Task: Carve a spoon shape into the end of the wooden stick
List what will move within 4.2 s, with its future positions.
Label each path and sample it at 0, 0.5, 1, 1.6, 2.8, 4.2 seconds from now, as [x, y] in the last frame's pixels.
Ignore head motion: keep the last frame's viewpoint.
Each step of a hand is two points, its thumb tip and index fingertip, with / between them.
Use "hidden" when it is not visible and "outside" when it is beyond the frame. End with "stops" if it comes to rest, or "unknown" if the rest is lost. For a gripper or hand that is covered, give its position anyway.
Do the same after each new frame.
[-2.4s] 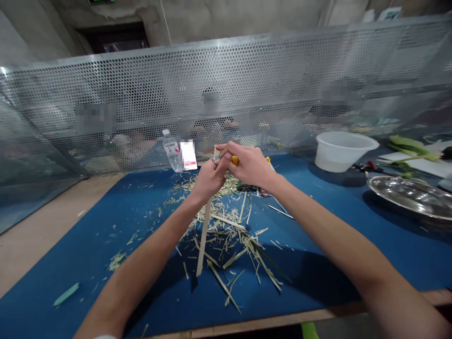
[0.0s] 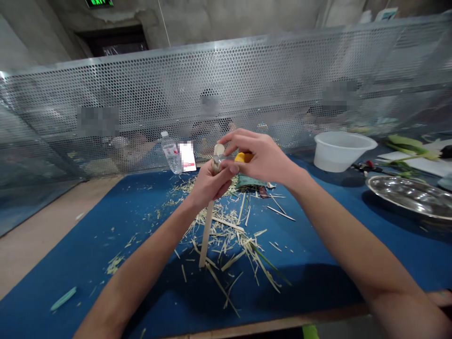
pale wooden stick: [210, 206] [211, 205] [211, 198] stops
yellow utility knife: [244, 158] [244, 158] [258, 138] [255, 143] [249, 147] [243, 158]
left hand: [237, 165]/[226, 178] [232, 167]/[223, 173] [210, 171]/[227, 156] [209, 166]/[227, 152] [206, 142]/[221, 154] [225, 150]/[225, 164]
right hand: [227, 162]/[227, 160] [230, 156]/[223, 153] [238, 134]/[243, 134] [233, 142]/[236, 136] [229, 149]/[230, 142] [223, 156]/[220, 154]

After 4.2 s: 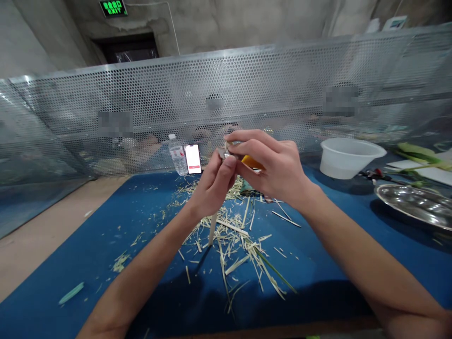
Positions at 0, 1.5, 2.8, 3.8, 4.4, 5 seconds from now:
left hand: [237, 154]/[234, 167] [228, 161]/[231, 171] [228, 162]/[236, 166] unknown

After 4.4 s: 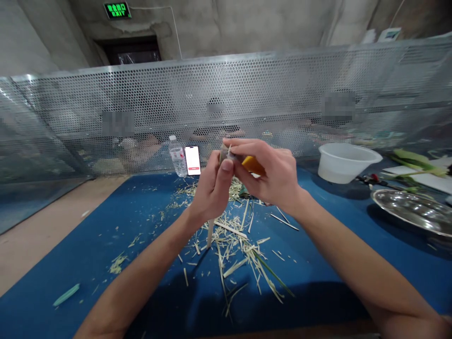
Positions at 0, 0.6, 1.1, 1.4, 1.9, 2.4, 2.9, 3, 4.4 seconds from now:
pale wooden stick: [216, 198] [214, 199] [216, 199] [216, 199] [217, 199] [216, 199] [216, 197] [216, 196] [219, 188]
yellow utility knife: [251, 164] [248, 165] [250, 165] [249, 168] [248, 169] [247, 167] [271, 151] [271, 150] [263, 153]
left hand: [228, 164]/[232, 171] [225, 165]/[233, 173] [227, 163]/[234, 171] [228, 161]/[235, 173] [227, 162]/[235, 173] [229, 161]/[235, 173] [230, 154]/[234, 163] [230, 154]/[233, 163] [223, 154]/[229, 148]
right hand: [233, 166]/[231, 159] [231, 168]/[228, 162] [233, 166]/[230, 161] [231, 169]/[229, 165] [231, 167]/[229, 164] [232, 163]/[226, 162] [250, 146]/[253, 135] [251, 145]/[253, 135] [244, 150]/[246, 145]

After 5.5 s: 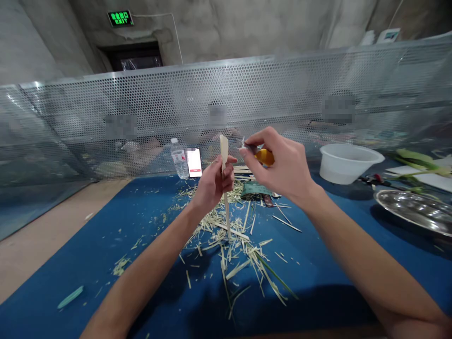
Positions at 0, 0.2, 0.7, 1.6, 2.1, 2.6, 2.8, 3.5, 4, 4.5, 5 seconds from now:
yellow utility knife: [264, 155] [264, 155] [263, 155] [263, 156] [263, 156] [263, 153] [260, 151] [247, 173] [250, 170] [257, 158] [251, 164]
left hand: [224, 155]/[235, 163] [228, 157]/[232, 158] [225, 158]/[228, 156] [222, 156]/[224, 155] [221, 156]/[224, 156] [223, 157]/[225, 156] [223, 157]/[227, 155] [229, 165]/[229, 153] [230, 166]/[230, 153] [235, 168]/[235, 156] [235, 167]/[236, 155]
right hand: [244, 152]/[248, 148] [244, 152]/[247, 149] [244, 152]/[247, 150] [243, 153]/[246, 150] [244, 153]/[245, 150] [248, 155]/[246, 144] [251, 153]/[243, 139] [236, 169]/[229, 160] [239, 165]/[232, 156] [247, 152]/[241, 139] [241, 162]/[232, 153]

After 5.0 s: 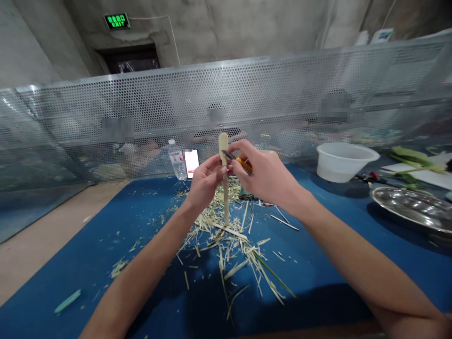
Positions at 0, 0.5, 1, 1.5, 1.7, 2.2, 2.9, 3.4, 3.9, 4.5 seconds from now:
pale wooden stick: [225, 180] [226, 181] [222, 180] [215, 180] [214, 189] [213, 194] [213, 207] [219, 201] stops
left hand: [230, 168]/[231, 156] [232, 169]/[232, 155] [226, 161]/[227, 156] [220, 154]/[224, 153] [223, 156]/[224, 153] [230, 162]/[232, 153] [232, 158]/[225, 166] [229, 157]/[228, 163] [235, 166]/[233, 171] [235, 156]/[227, 171]
right hand: [235, 163]/[227, 154] [235, 162]/[222, 151] [231, 167]/[220, 156] [231, 167]/[217, 157] [233, 167]/[217, 158] [236, 166]/[230, 163] [236, 160]/[232, 157] [238, 162]/[231, 155] [241, 166]/[232, 164] [240, 159]/[233, 156]

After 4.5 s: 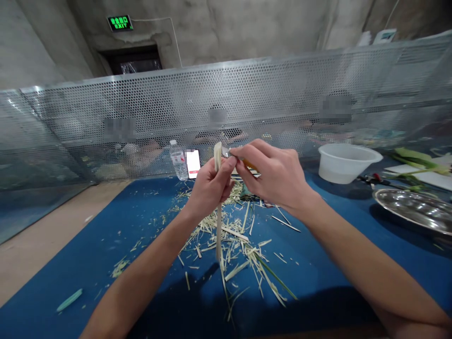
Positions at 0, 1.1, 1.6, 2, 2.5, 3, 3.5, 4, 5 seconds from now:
pale wooden stick: [219, 202] [219, 200] [216, 196] [214, 193] [213, 193] [212, 191] [214, 191] [214, 188] [213, 185]
yellow utility knife: [252, 165] [258, 160] [255, 168] [255, 165] [257, 166] [257, 168] [264, 160] [262, 167] [262, 166]
left hand: [236, 158]/[227, 172] [233, 158]/[226, 174] [235, 164]/[232, 173] [233, 159]/[224, 174] [231, 168]/[227, 178] [231, 166]/[225, 179] [234, 160]/[223, 179] [235, 167]/[226, 183] [233, 165]/[219, 185]
right hand: [240, 160]/[234, 157] [242, 157]/[236, 153] [238, 169]/[233, 164] [240, 162]/[233, 159] [236, 172]/[231, 165] [237, 171]/[232, 165] [243, 162]/[239, 157] [240, 171]/[237, 165] [242, 168]/[236, 161]

